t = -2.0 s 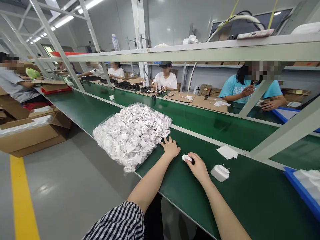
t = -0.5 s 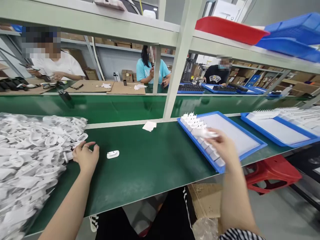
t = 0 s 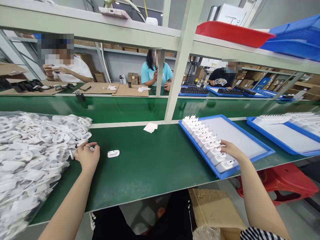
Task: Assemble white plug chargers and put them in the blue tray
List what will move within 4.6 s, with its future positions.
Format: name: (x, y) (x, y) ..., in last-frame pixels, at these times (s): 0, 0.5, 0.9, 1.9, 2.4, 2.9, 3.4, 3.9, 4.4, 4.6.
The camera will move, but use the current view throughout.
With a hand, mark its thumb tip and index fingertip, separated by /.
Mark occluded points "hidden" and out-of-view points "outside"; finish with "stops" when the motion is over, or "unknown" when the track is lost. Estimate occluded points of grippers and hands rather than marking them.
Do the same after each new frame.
white two-pin plug cap: (114, 153) (114, 153) (114, 153) (114, 153) (114, 153) (114, 153) (102, 154) (125, 116) (106, 138) (88, 186)
white charger body: hidden (92, 122) (92, 122) (92, 122) (92, 122) (92, 122) (92, 122) (120, 117) (99, 143) (62, 178)
left hand: (96, 146)/(96, 145) (83, 150)/(82, 147) (101, 177)/(93, 169) unknown
right hand: (221, 150)/(216, 144) (231, 136)/(231, 129) (146, 142)/(149, 131) unknown

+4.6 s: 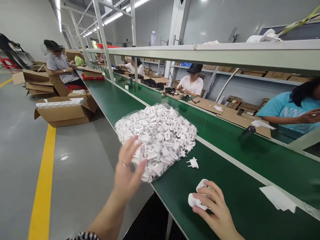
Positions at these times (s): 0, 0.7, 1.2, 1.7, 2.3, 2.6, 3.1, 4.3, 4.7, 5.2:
white two-pin plug cap: (196, 201) (196, 195) (194, 194) (203, 189) (199, 190) (199, 190) (207, 185) (200, 186) stops
white charger body: (202, 187) (199, 189) (199, 186) (207, 189) (202, 186) (202, 186) (206, 192) (197, 190) stops
white charger body: hidden hidden hidden hidden (203, 131) (203, 131) (203, 131) (203, 131) (203, 131) (253, 157)
clear bag of white plug caps: (157, 139) (158, 138) (156, 137) (155, 137) (158, 134) (159, 132) (155, 137) stops
left hand: (151, 156)/(148, 139) (131, 130)/(126, 133) (122, 125)/(118, 129) (142, 153)/(129, 142) (146, 131)/(146, 133) (154, 126)/(153, 128) (192, 181)/(186, 165) (199, 193)/(196, 182) (197, 198)/(191, 186) (190, 166)/(195, 155)
right hand: (195, 201)/(193, 195) (195, 197)/(192, 193) (194, 195)/(191, 191) (199, 187)/(196, 185) (198, 190)/(195, 189) (198, 191)/(195, 189) (204, 185)/(201, 183) (201, 190)/(196, 183) (203, 196)/(199, 191) (248, 158)/(249, 151)

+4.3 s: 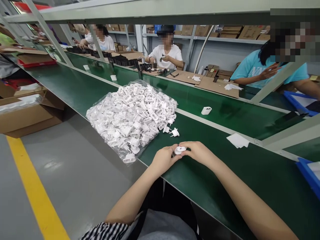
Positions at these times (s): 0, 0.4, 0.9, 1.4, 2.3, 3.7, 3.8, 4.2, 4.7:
white two-pin plug cap: (174, 133) (174, 133) (176, 132) (185, 127) (196, 139) (185, 131) (184, 134) (185, 134) (187, 137)
white charger body: (206, 110) (206, 110) (222, 115) (190, 141) (184, 141) (183, 138) (183, 138) (184, 137) (185, 141)
left hand: (180, 154)/(178, 147) (179, 159)/(174, 152) (172, 136)/(175, 126) (183, 131)/(188, 117) (180, 145)/(183, 138) (183, 140)/(182, 130) (183, 140)/(182, 130) (185, 139)/(182, 135) (186, 143)/(181, 143)
right hand: (182, 152)/(178, 148) (183, 156)/(180, 154) (220, 117)/(221, 112) (189, 144)/(188, 130) (193, 141)/(194, 139) (186, 133)/(185, 132) (186, 134)/(184, 133) (187, 139)/(184, 134) (190, 142)/(186, 140)

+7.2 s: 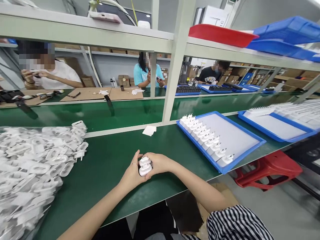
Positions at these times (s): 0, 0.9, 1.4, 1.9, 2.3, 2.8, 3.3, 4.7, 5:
white two-pin plug cap: (145, 168) (229, 159) (229, 159) hidden hidden hidden hidden hidden hidden
white charger body: (145, 172) (225, 162) (225, 162) hidden hidden hidden hidden hidden hidden
white two-pin plug cap: (145, 161) (228, 149) (227, 150) hidden hidden hidden hidden hidden hidden
white charger body: (145, 163) (223, 151) (223, 154) hidden hidden hidden hidden hidden hidden
white two-pin plug cap: hidden (164, 168) (164, 168) (164, 168) (166, 167) (152, 153) (136, 172) (144, 166) (149, 151)
white charger body: (78, 126) (78, 126) (78, 126) (78, 126) (120, 120) (128, 159) (121, 181) (138, 173) (146, 157)
left hand: (149, 175)/(138, 150) (150, 176)/(149, 163) (151, 175)/(150, 165) (127, 142)/(122, 135) (123, 123)/(117, 118) (133, 163)/(133, 157) (133, 179)/(133, 168) (90, 169)/(93, 162) (57, 162)/(62, 157)

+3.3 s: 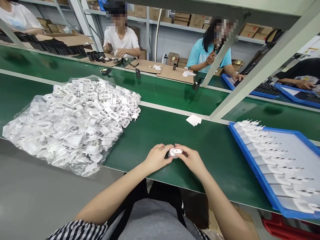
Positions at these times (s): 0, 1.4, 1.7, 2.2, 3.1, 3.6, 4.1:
white two-pin plug cap: (176, 151) (184, 150) (192, 139) (175, 130) stops
white charger body: (172, 154) (179, 154) (188, 143) (174, 133) stops
white two-pin plug cap: hidden hidden hidden (144, 110) (200, 116) (161, 145) (156, 152)
white charger body: hidden hidden hidden hidden (149, 90) (157, 154) (154, 156)
left hand: (172, 156)/(173, 147) (142, 130)/(144, 125) (122, 114)/(125, 112) (140, 109)/(142, 107) (150, 92)/(148, 89) (157, 158)/(158, 148) (156, 156)/(155, 147)
right hand: (177, 153)/(173, 146) (184, 152)/(184, 151) (190, 142)/(191, 140) (177, 124)/(177, 117) (201, 117)/(200, 115) (164, 147)/(161, 143) (158, 152)/(155, 148)

